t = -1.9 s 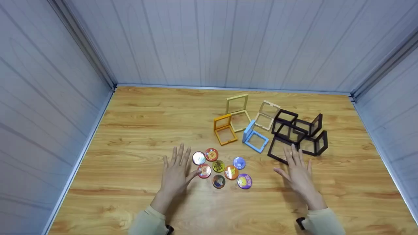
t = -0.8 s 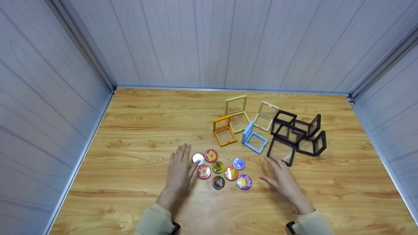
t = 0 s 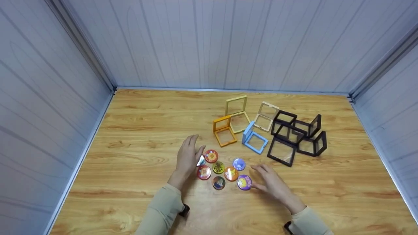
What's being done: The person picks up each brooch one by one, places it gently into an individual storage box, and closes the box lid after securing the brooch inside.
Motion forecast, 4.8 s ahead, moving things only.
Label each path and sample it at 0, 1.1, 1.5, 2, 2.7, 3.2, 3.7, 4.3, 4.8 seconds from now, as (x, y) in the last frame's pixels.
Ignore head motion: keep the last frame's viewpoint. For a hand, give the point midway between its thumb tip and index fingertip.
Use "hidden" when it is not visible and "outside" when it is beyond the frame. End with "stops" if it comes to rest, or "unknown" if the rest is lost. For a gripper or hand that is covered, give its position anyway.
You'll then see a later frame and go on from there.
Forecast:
orange hinged storage box: (224, 131) (224, 131) (224, 131) (224, 131) (224, 132) (219, 133) (216, 135) stops
purple and yellow round brooch: (244, 182) (244, 182) (244, 183) (245, 183) (246, 183) (241, 176) (233, 165) (226, 151) (222, 145)
left hand: (199, 139) (213, 121) (215, 120) (215, 120) (213, 122) (208, 124) (205, 126) (204, 129) (204, 130)
right hand: (249, 175) (241, 181) (240, 182) (241, 183) (243, 182) (238, 175) (230, 164) (223, 151) (220, 144)

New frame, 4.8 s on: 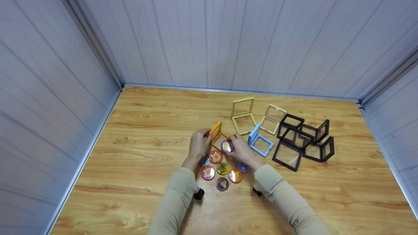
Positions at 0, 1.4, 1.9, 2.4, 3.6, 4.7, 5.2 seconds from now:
left hand: (210, 131) (209, 131) (209, 131) (209, 131) (210, 132) (220, 143) (222, 147)

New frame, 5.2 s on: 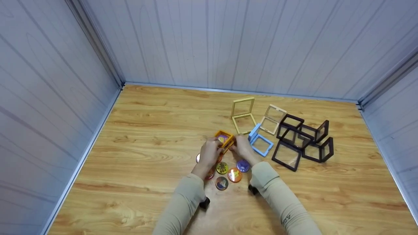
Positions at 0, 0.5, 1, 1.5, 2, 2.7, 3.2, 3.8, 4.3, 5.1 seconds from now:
orange hinged storage box: (223, 141) (224, 142) (223, 142) (223, 142) (217, 136) (208, 131) (199, 130) (186, 129) (173, 128) (155, 128)
purple and yellow round brooch: (223, 140) (223, 140) (223, 140) (223, 141) (217, 135) (208, 130) (199, 129) (186, 128) (173, 126) (155, 128)
light blue hinged storage box: (260, 141) (260, 141) (260, 141) (260, 141) (260, 141) (260, 141) (258, 139) (257, 139) (255, 140) (250, 143)
left hand: (222, 146) (221, 150) (220, 151) (221, 149) (214, 142) (201, 137) (191, 134) (179, 131) (166, 131) (148, 132)
right hand: (228, 143) (229, 144) (229, 144) (229, 143) (231, 142) (243, 150) (256, 143) (258, 142) (257, 143) (251, 147)

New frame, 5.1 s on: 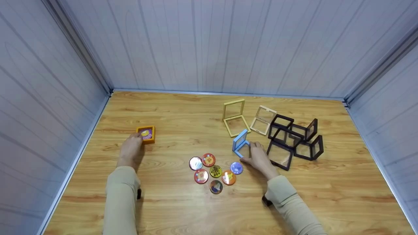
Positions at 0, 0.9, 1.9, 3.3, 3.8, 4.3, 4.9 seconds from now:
light blue hinged storage box: (242, 145) (240, 149) (240, 152) (241, 153) (242, 152) (236, 150) (229, 149)
orange round brooch: (229, 178) (229, 178) (229, 178) (225, 182) (226, 183) (232, 182) (239, 172)
left hand: (139, 138) (136, 137) (208, 142) (231, 142) (230, 144) (225, 142) (218, 142)
right hand: (243, 149) (239, 154) (242, 155) (223, 181) (225, 184) (228, 181) (235, 171)

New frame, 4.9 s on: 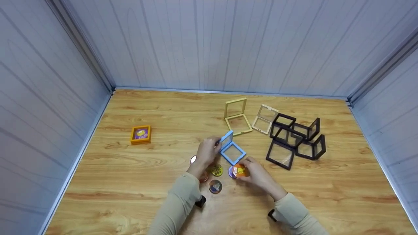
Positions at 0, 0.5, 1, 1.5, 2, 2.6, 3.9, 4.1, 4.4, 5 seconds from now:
orange round brooch: (240, 171) (239, 161) (233, 156) stops
left hand: (219, 140) (216, 143) (216, 144) (216, 144) (216, 144) (216, 144) (219, 147) (221, 150) (225, 155) (226, 161)
right hand: (236, 170) (235, 160) (230, 156) (227, 155) (226, 154) (228, 155) (235, 157) stops

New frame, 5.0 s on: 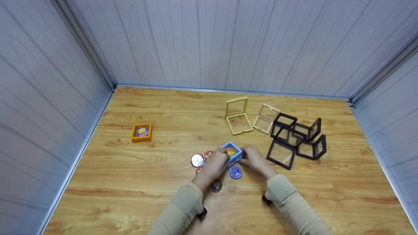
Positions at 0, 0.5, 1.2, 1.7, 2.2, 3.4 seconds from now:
light blue hinged storage box: (231, 154) (230, 154) (230, 153) (231, 152) (227, 144) (200, 133)
orange round brooch: (231, 153) (231, 153) (230, 153) (231, 151) (227, 144) (200, 131)
left hand: (226, 160) (226, 161) (228, 161) (227, 157) (221, 150) (195, 138)
right hand: (236, 157) (235, 156) (236, 156) (237, 156) (242, 142) (243, 102)

